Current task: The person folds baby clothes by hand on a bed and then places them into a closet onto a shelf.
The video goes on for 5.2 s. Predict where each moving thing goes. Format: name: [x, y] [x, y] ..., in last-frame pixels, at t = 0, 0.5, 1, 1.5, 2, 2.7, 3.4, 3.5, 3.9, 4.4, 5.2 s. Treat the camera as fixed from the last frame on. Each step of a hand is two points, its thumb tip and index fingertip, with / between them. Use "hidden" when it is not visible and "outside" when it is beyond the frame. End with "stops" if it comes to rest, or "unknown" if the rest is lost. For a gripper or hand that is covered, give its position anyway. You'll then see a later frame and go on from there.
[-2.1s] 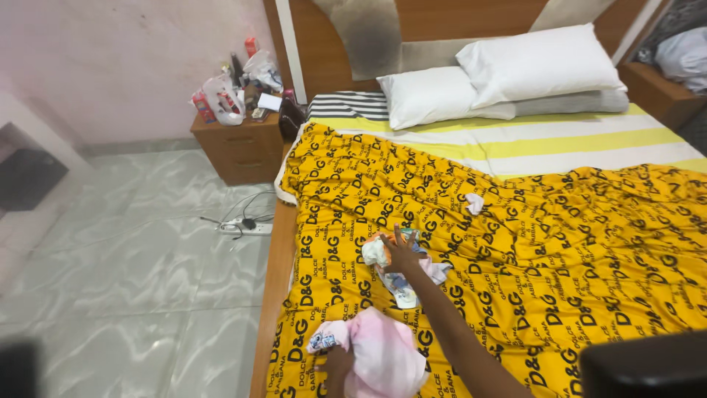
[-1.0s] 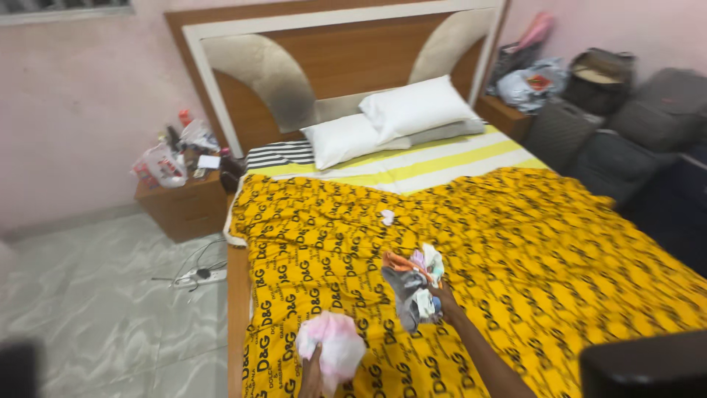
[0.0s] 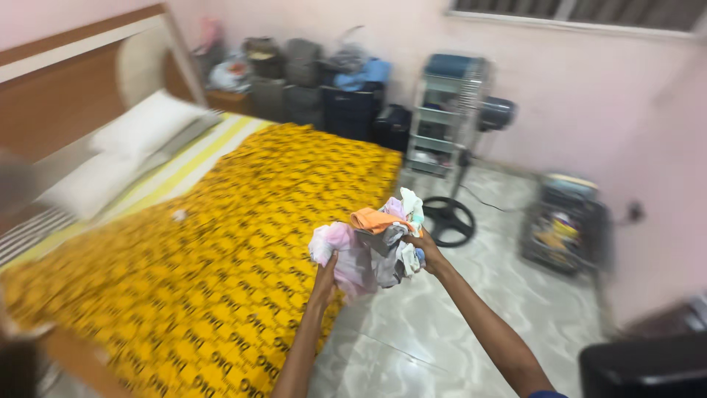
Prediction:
pink baby dress: [342, 256] [547, 286] outside outside outside outside outside outside outside outside outside
bundle of multicolored baby clothes: [390, 237] [611, 296] outside outside outside outside outside outside outside hidden hidden
left hand: [335, 253]/[327, 244] [545, 277]/[541, 265] outside outside outside outside outside outside outside outside outside
right hand: [402, 238]/[400, 225] [647, 314]/[647, 292] outside outside outside unknown

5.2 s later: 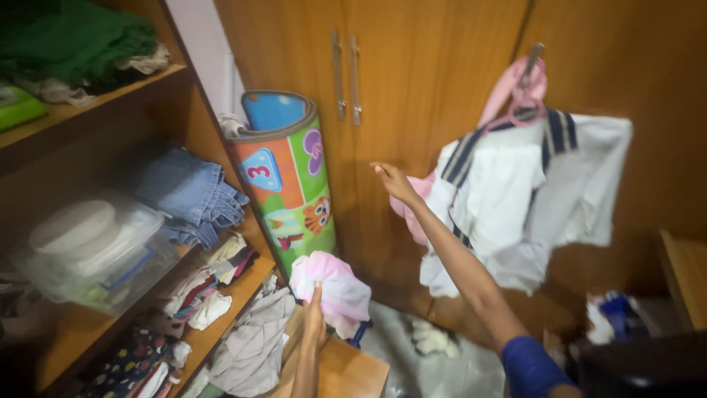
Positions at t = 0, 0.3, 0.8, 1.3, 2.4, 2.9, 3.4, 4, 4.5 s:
pink baby dress: [331, 290] [325, 274] [308, 261] [317, 262] [371, 264] [349, 284] [331, 248] [350, 216] [341, 232]
wooden closet door with metal handle: [425, 127] [436, 98] [429, 113] [444, 137] [525, 157] stops
left hand: [317, 284]/[316, 282] [310, 268]/[307, 265] [295, 258]/[291, 258] [305, 255]/[304, 253] [359, 240]/[370, 234] [337, 233]/[329, 214] [327, 228]/[323, 216] [345, 199]/[347, 201] [342, 207]/[344, 201]
right hand: [376, 167]/[372, 162] [347, 112]/[355, 94] [349, 131]/[347, 129] [392, 199]/[395, 190] [504, 235]/[508, 231] [359, 210]/[357, 207] [332, 192]/[331, 190] [368, 169]/[362, 164] [424, 114]/[428, 108]

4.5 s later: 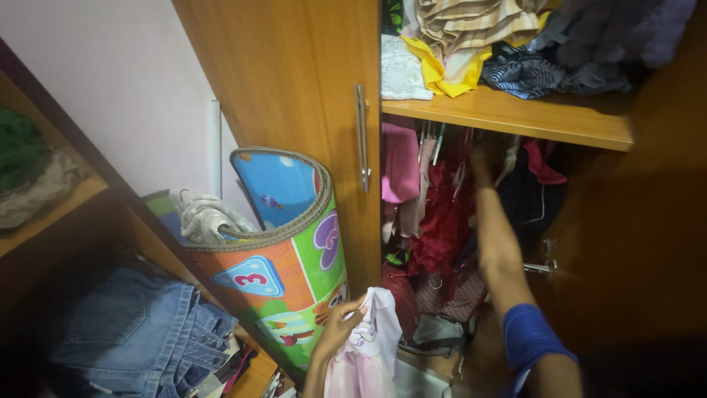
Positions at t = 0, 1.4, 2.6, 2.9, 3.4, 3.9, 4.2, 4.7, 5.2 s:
pink baby dress: [367, 348] outside outside outside outside outside outside outside outside
green plastic hanger: hidden [470, 223] [396, 370] outside [378, 358] outside outside outside outside
left hand: [366, 310]/[367, 296] [367, 347]/[373, 324] outside outside outside outside outside outside outside/[341, 391]
right hand: [466, 165]/[471, 157] [457, 253]/[487, 224] [418, 367]/[407, 356] outside [399, 380]/[380, 353] outside outside outside outside/[382, 390]

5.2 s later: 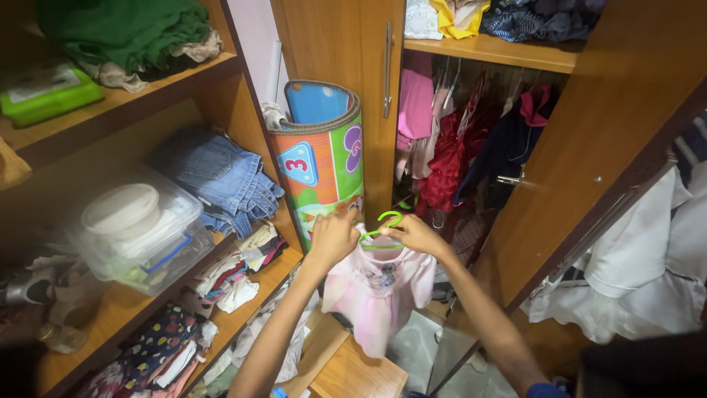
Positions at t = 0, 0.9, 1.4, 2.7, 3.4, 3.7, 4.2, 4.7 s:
pink baby dress: [378, 290] [373, 285] [357, 269] [469, 161] [457, 143] [457, 149] [464, 158] [463, 153]
green plastic hanger: [378, 235] [375, 226] [361, 218] [508, 103] [492, 90] hidden hidden hidden
left hand: [351, 229]/[353, 220] [344, 241]/[338, 241] [324, 234]/[325, 236] [470, 130]/[478, 120] [443, 124]/[445, 123] [444, 125]/[439, 123] [446, 125]/[450, 109] [441, 170]/[446, 160]
right hand: [382, 233]/[379, 229] [382, 227]/[377, 222] [406, 207]/[400, 202] [513, 127]/[520, 133] [491, 106]/[497, 105] [498, 95]/[499, 95] [487, 104]/[490, 105] [489, 147]/[488, 149]

